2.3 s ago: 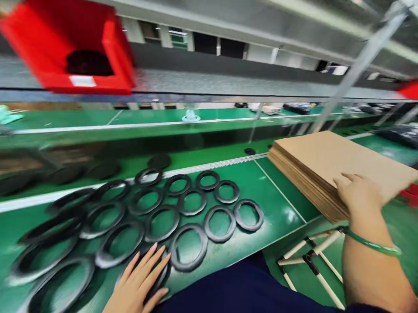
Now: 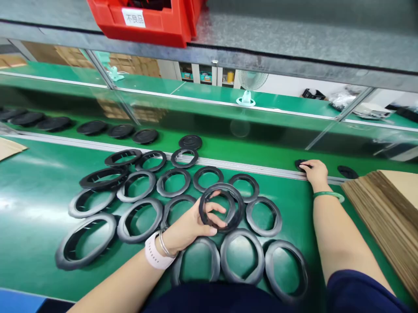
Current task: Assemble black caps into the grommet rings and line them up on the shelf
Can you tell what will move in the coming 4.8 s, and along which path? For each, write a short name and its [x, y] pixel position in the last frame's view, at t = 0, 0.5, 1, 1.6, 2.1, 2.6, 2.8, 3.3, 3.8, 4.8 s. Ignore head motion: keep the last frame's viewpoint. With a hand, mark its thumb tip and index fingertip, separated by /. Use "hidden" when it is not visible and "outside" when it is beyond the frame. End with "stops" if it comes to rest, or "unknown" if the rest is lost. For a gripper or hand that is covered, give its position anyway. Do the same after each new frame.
black cap: [301, 164] [231, 194] [225, 209] [228, 207] [229, 207] [230, 208] [231, 207] [228, 208] stops
left hand: [217, 236]/[219, 196] [220, 221]/[221, 209] [224, 229]/[216, 206] [224, 230]/[214, 208] [226, 230]/[215, 206] [224, 232]/[214, 208] [225, 232]/[216, 210] [225, 232]/[216, 207] [224, 231]/[215, 211] [225, 229]/[212, 206]
right hand: [302, 164]/[302, 164] [240, 197]/[235, 196] [223, 212]/[222, 212] [230, 212]/[228, 212] [229, 212]/[228, 214] [230, 213]/[229, 217] [232, 216]/[229, 218] [227, 213]/[226, 214] [227, 215]/[221, 211] [235, 199]/[232, 186]

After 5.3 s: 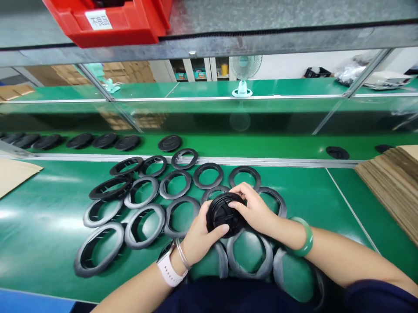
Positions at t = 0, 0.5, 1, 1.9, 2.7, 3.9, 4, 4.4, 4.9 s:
black grommet ring: [226, 215] [225, 217] [226, 214] [239, 190] [264, 154] [236, 143] stops
black cap: [226, 215] [225, 217] [226, 214] [239, 190] [264, 154] [236, 143] stops
black grommet ring: [208, 176] [208, 176] [208, 176] [208, 176] [229, 213] [235, 210] [234, 210] [229, 210] [221, 203]
black cap: [337, 152] [337, 152] [337, 152] [337, 152] [337, 152] [319, 149] [318, 150] [286, 153] [230, 202]
left hand: [226, 225]/[219, 202] [225, 219]/[221, 205] [223, 217]/[219, 204] [205, 200]/[208, 187] [216, 209]/[221, 212] [229, 224]/[225, 215] [229, 224]/[225, 217] [229, 230]/[221, 215] [227, 221]/[216, 205]
right hand: [232, 202]/[230, 196] [232, 204]/[232, 198] [229, 210]/[229, 199] [241, 188]/[241, 176] [265, 155]/[264, 151] [318, 149]/[315, 149] [320, 147]/[318, 150] [290, 149]/[290, 150] [232, 207]/[230, 206]

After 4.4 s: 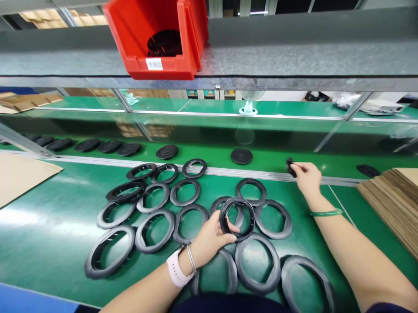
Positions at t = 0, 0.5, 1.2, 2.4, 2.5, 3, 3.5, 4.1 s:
black grommet ring: [237, 219] [230, 211] [232, 215] [232, 215] [233, 215] [234, 218] stops
black cap: [291, 168] [239, 210] [241, 211] [241, 211] [242, 211] [243, 213] [245, 216] [241, 217]
left hand: [237, 239]/[229, 223] [235, 229]/[224, 214] [237, 234]/[226, 212] [237, 236]/[226, 214] [237, 236]/[227, 214] [238, 239]/[227, 217] [239, 241]/[229, 218] [235, 233]/[227, 213]
right hand: [294, 164]/[293, 165] [241, 215]/[239, 214] [241, 217]/[240, 222] [238, 219]/[236, 220] [238, 219]/[237, 220] [240, 221]/[232, 211] [241, 225]/[234, 212] [238, 211]/[241, 209]

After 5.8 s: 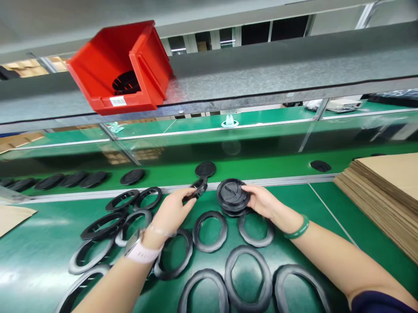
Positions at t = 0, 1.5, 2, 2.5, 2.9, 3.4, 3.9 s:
black grommet ring: [233, 195] hidden hidden [242, 171] stops
black cap: [233, 194] hidden hidden [242, 170] stops
black grommet ring: [195, 190] hidden hidden [218, 239] [219, 234] stops
black cap: [320, 165] hidden hidden hidden [221, 233] stops

